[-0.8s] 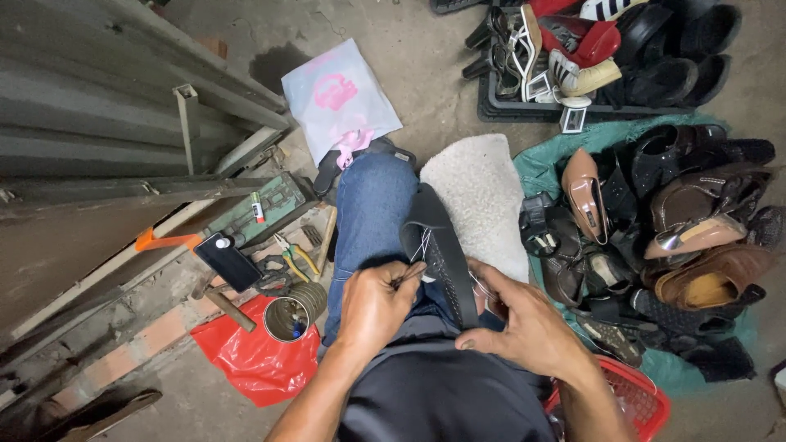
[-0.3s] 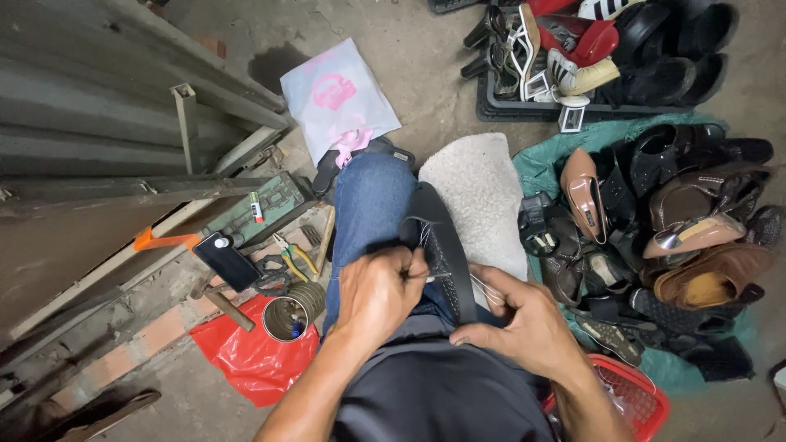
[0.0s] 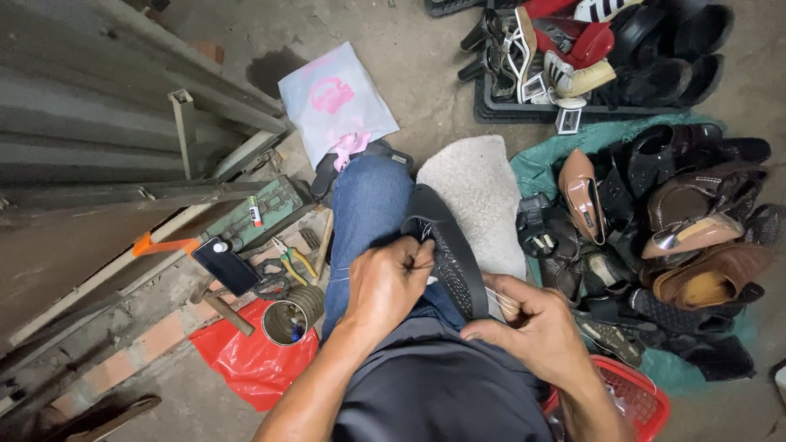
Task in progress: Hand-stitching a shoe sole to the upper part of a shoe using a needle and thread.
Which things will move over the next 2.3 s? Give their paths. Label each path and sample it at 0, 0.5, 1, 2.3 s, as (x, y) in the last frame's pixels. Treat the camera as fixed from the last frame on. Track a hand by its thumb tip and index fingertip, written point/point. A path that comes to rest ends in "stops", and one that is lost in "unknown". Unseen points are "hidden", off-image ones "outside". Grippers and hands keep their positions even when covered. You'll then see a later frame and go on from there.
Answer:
white stitching thread: (425, 238) (423, 239) (403, 259) (421, 249)
left hand: (427, 247)/(409, 273) (419, 250)/(420, 229) (380, 262)/(389, 256) (410, 273)/(412, 276)

